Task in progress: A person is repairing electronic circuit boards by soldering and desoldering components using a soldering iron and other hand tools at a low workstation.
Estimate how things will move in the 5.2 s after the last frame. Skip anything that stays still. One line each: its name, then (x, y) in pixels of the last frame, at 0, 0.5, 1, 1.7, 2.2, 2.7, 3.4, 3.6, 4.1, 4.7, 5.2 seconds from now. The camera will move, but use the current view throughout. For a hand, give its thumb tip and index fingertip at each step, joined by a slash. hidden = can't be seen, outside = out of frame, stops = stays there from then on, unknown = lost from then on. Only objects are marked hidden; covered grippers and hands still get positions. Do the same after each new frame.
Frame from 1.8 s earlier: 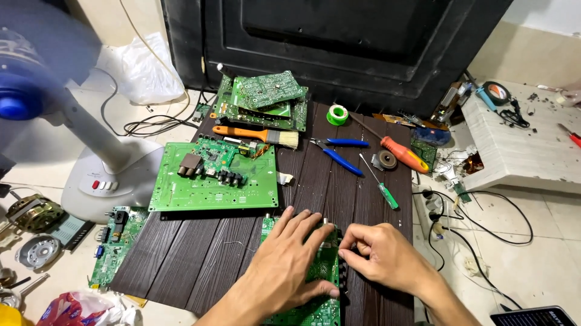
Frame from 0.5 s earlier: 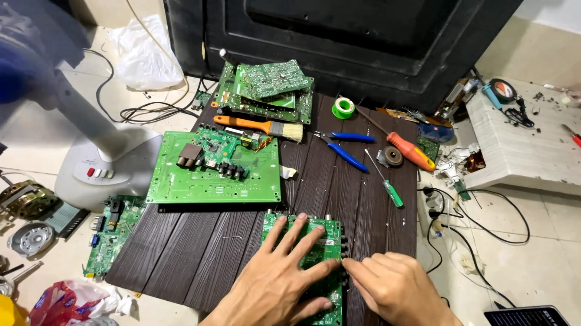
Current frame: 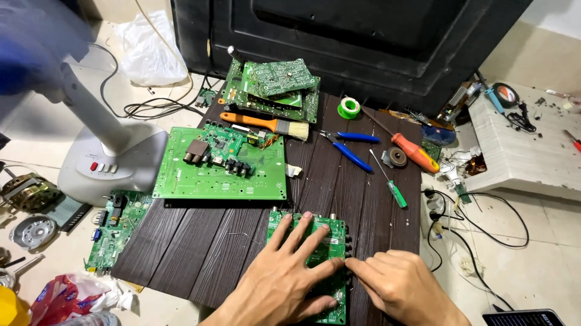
left hand: (337, 302)/(343, 259) (337, 301)/(341, 262) (335, 301)/(340, 260) outside/(348, 260) (354, 294)/(342, 258) (372, 308)/(341, 263) (393, 311)/(341, 259) (396, 318)/(341, 259) (393, 317)/(341, 258) outside/(342, 264) outside/(344, 265)
right hand: (361, 271)/(350, 260) (364, 271)/(349, 261) (366, 271)/(348, 259) (346, 255)/(357, 265) (342, 256)/(350, 263) (342, 252)/(349, 261) (342, 248)/(345, 248) (341, 245)/(344, 244) (344, 245)/(347, 242) (351, 247)/(355, 251) (363, 258)/(361, 256)

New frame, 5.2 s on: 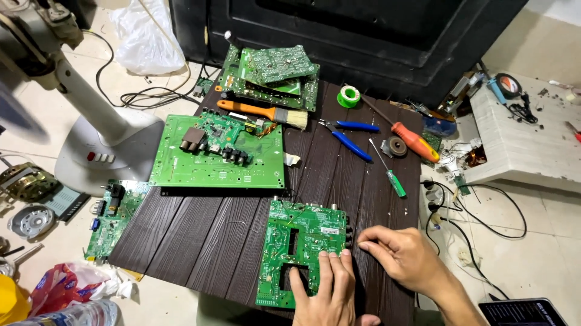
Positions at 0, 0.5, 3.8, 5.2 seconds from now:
orange-handled soldering iron: hidden hidden (497, 241) (446, 266)
short thin wire piece: (358, 243) hidden (384, 228) (384, 228)
left hand: (387, 319)/(343, 253) (390, 319)/(345, 250) (312, 267)/(298, 214) (324, 216)/(321, 212)
right hand: (363, 246)/(361, 244) (375, 246)/(372, 222) (520, 257)/(525, 254) (473, 272)/(455, 269)

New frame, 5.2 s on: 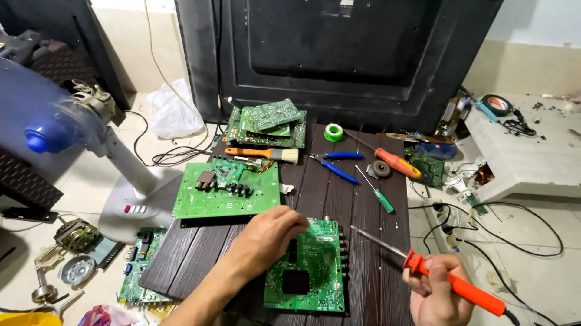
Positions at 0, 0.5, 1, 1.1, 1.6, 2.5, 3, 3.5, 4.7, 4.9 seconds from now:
orange-handled soldering iron: (418, 264) (413, 274) (406, 272) (405, 271) (403, 270) stops
left hand: (303, 229)/(302, 226) (312, 235)/(309, 232) (318, 234)/(314, 229) stops
right hand: (438, 265)/(428, 268) (430, 269)/(422, 278) (422, 267)/(412, 275) (421, 266)/(411, 275) stops

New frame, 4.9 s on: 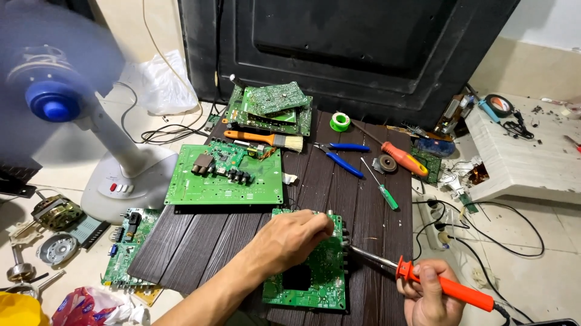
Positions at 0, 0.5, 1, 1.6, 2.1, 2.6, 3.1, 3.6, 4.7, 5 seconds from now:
orange-handled soldering iron: (409, 271) (409, 271) (410, 271) (400, 293) (393, 292) (397, 291) (396, 291) (396, 290) (393, 289) (392, 287)
left hand: (326, 232)/(323, 229) (327, 233)/(325, 231) (326, 233)/(324, 230) (321, 230)/(316, 229) (312, 226)/(307, 227) (309, 226)/(306, 226) stops
right hand: (428, 268)/(416, 275) (428, 268)/(417, 275) (428, 268)/(418, 275) (412, 306)/(406, 306) (403, 308)/(399, 305) (408, 305)/(402, 304) (405, 307)/(400, 305) (404, 302)/(401, 305) (399, 305)/(397, 293) (398, 305)/(396, 293)

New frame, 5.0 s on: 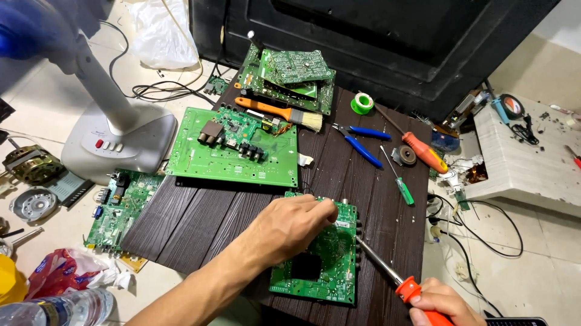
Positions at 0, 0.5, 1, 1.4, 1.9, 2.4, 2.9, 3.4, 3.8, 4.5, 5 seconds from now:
orange-handled soldering iron: (409, 289) (408, 289) (407, 289) (409, 290) (410, 291) (439, 281) (462, 294) (471, 301) (450, 269) (462, 234) (390, 257)
left hand: (329, 215)/(323, 215) (330, 216)/(323, 217) (329, 215)/(323, 216) (328, 216)/(324, 215) (327, 214)/(323, 216) (330, 218)/(326, 223) (328, 222)/(332, 221) (311, 225)/(309, 228) (265, 224)/(265, 221) (269, 224)/(267, 212) (342, 235)/(343, 222)
right hand: (412, 307)/(414, 296) (413, 308)/(415, 294) (411, 307)/(414, 297) (416, 311)/(416, 299) (415, 312)/(418, 299) (449, 298)/(448, 286) (484, 320)/(482, 301) (479, 324)/(480, 314) (470, 285)/(450, 271) (467, 257)/(455, 247) (389, 259)/(391, 267)

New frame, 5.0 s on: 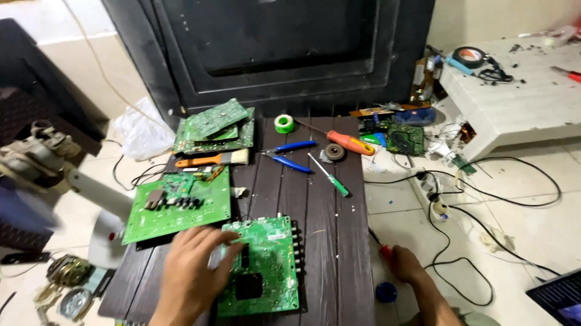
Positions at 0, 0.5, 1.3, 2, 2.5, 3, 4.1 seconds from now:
left hand: (243, 248)/(240, 238) (315, 239)/(314, 234) (270, 276)/(268, 280) (266, 275)/(260, 276) (275, 280)/(278, 282) (261, 278)/(262, 281) (240, 267)/(237, 265)
right hand: (385, 254)/(392, 262) (391, 251)/(399, 250) (303, 273)/(300, 253) (295, 268)/(290, 246) stops

